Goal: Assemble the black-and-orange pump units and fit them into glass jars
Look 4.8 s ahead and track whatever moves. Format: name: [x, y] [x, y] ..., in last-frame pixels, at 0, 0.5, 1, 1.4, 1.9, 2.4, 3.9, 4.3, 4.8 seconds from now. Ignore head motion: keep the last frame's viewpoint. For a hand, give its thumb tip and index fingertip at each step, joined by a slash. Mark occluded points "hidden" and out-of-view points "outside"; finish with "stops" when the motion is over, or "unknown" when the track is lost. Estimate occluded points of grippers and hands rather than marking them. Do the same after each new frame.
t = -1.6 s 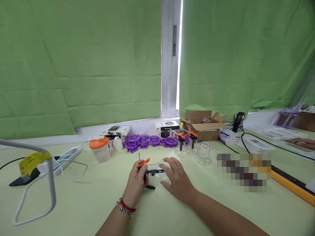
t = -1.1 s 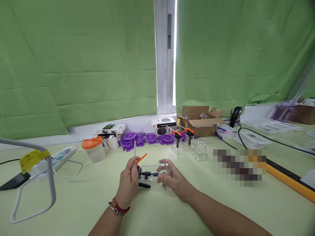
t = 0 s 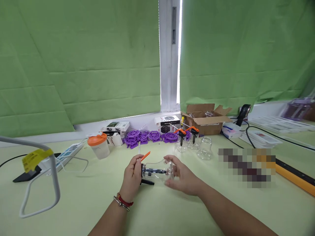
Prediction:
black-and-orange pump unit: [145, 170] [146, 172] [135, 167] [118, 168] [113, 175] [113, 182] [122, 189] stops
black-and-orange pump unit: [182, 134] [182, 134] [182, 134] [182, 134] [182, 134] [182, 134] [142, 166] [147, 169] [148, 170]
clear glass jar: [161, 171] [163, 178] [164, 169] [186, 150] [192, 152] stops
clear glass jar: [181, 146] [181, 146] [181, 146] [181, 146] [181, 146] [181, 146] [157, 170] [163, 171] [162, 175]
left hand: [142, 160]/[145, 158] [144, 162]/[147, 159] [131, 154]/[135, 155] [120, 160]/[119, 160] [114, 167]/[113, 168] [115, 172]/[116, 173] [145, 162]/[142, 154] [145, 162]/[142, 154] [141, 158]/[143, 165]
right hand: [167, 179]/[164, 162] [168, 169]/[164, 165] [173, 174]/[164, 166] [184, 154]/[193, 147] [189, 159]/[197, 151] [186, 156]/[195, 143] [157, 176]/[154, 162] [167, 165]/[164, 165] [165, 191]/[162, 164]

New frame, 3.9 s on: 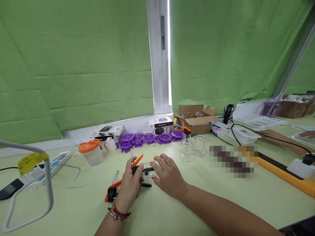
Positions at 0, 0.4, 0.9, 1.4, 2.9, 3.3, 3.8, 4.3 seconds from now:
black-and-orange pump unit: [138, 169] [143, 172] [144, 173] [141, 171] hidden [140, 171] [144, 173] [143, 175]
clear glass jar: [154, 172] [159, 172] [160, 176] [157, 172] [159, 167] [170, 149] [170, 144] [171, 143]
left hand: [141, 165]/[137, 158] [141, 165]/[138, 157] [137, 161]/[139, 169] [136, 162]/[138, 171] unknown
right hand: [154, 178]/[150, 164] [163, 166]/[160, 166] [162, 192]/[158, 165] [164, 187]/[159, 163] [172, 170]/[161, 164] [166, 156]/[175, 148] [167, 150]/[175, 142] [170, 143]/[176, 132]

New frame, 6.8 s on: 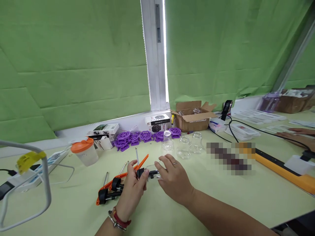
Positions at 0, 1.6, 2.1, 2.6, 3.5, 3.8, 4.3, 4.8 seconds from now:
black-and-orange pump unit: [143, 172] [138, 173] [134, 174] [136, 175] [119, 167] [121, 167] [123, 167] [124, 165]
clear glass jar: [167, 141] [167, 141] [167, 141] [167, 141] [167, 141] [167, 141] [167, 141] [173, 135]
clear glass jar: [160, 176] [155, 175] [152, 174] [152, 177] [168, 154] [168, 151] [169, 144] [176, 143]
left hand: [145, 170]/[140, 162] [134, 163]/[134, 173] [132, 162]/[136, 172] [133, 162]/[136, 174] [116, 158]/[116, 171] [119, 159]/[118, 170] stops
right hand: [162, 176]/[154, 164] [163, 164]/[155, 164] [158, 184]/[152, 167] [161, 182]/[151, 173] [167, 166]/[174, 156] [167, 158]/[173, 148] [163, 161]/[156, 155] [164, 151]/[164, 151]

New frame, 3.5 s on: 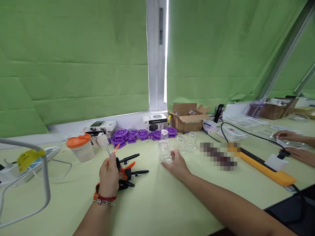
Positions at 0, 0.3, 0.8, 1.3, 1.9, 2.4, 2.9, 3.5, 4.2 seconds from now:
black-and-orange pump unit: [119, 162] [121, 162] [123, 162] [123, 161] [124, 162] [122, 162] [123, 162] [137, 182] [137, 191]
clear glass jar: [164, 136] [164, 136] [164, 136] [171, 133] [174, 133] stops
clear glass jar: [165, 152] [165, 149] [166, 143] [172, 142] [168, 141] stops
clear glass jar: [191, 142] [191, 142] [191, 142] [191, 142] [191, 142] [188, 138] [187, 136] stops
left hand: [116, 154]/[116, 166] [119, 154]/[117, 165] [120, 154]/[119, 165] [120, 156]/[119, 165] [121, 156]/[119, 166] [120, 154]/[118, 165] [119, 155]/[119, 166] [144, 170]/[137, 180] [144, 176]/[135, 187]
right hand: [164, 163]/[170, 154] [164, 156]/[169, 147] [159, 158]/[153, 153] [161, 149]/[160, 149] [168, 152]/[167, 140] unknown

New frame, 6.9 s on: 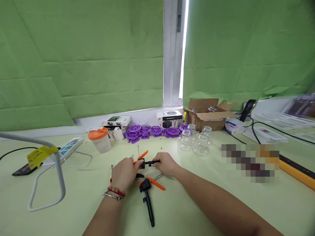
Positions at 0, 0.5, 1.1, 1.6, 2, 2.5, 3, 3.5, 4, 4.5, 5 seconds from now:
black-and-orange pump unit: [139, 176] [139, 176] [139, 176] [139, 176] [139, 176] [139, 176] [139, 176] [133, 174] [128, 173] [127, 171] [139, 161]
black-and-orange pump unit: [144, 163] [149, 167] [147, 167] [147, 166] [147, 167] [147, 166] [148, 165] [147, 168] [152, 175] stops
left hand: [142, 160]/[136, 168] [153, 164]/[153, 155] [151, 162]/[154, 162] [151, 162]/[153, 164] [152, 162]/[154, 165] [148, 158]/[150, 169] [149, 160]/[144, 165] [144, 161]/[138, 166] [133, 165]/[125, 163] [126, 162]/[122, 166] [141, 156]/[140, 153]
right hand: [153, 166]/[151, 166] [166, 141]/[165, 148] [164, 143]/[166, 150] [163, 145]/[165, 152] [162, 146]/[164, 152] [164, 151]/[164, 149] [164, 152]/[165, 153] [161, 149]/[164, 148] [150, 176]/[154, 177] [147, 176]/[150, 178] [160, 139]/[160, 148]

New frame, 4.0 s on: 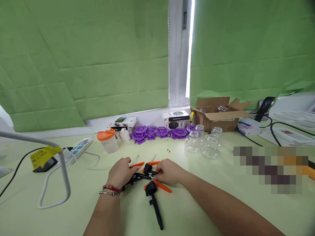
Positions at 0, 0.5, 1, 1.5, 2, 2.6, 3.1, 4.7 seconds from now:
black-and-orange pump unit: [134, 174] [133, 172] [146, 163] [151, 166] [151, 166] [151, 166] [149, 167] [139, 161]
black-and-orange pump unit: [125, 185] [125, 185] [125, 185] [125, 185] [125, 185] [125, 185] [125, 185] [122, 166]
left hand: [139, 166]/[131, 164] [132, 163]/[129, 167] [147, 158]/[146, 154] [153, 160]/[152, 156] [154, 161]/[154, 157] [154, 161]/[154, 158] [153, 160]/[154, 160] [122, 153]/[114, 147]
right hand: [156, 179]/[160, 180] [153, 178]/[157, 181] [166, 141]/[166, 150] [166, 146]/[169, 150] [167, 146]/[169, 148] [166, 148]/[169, 151] [167, 150]/[169, 148] [156, 164]/[160, 169]

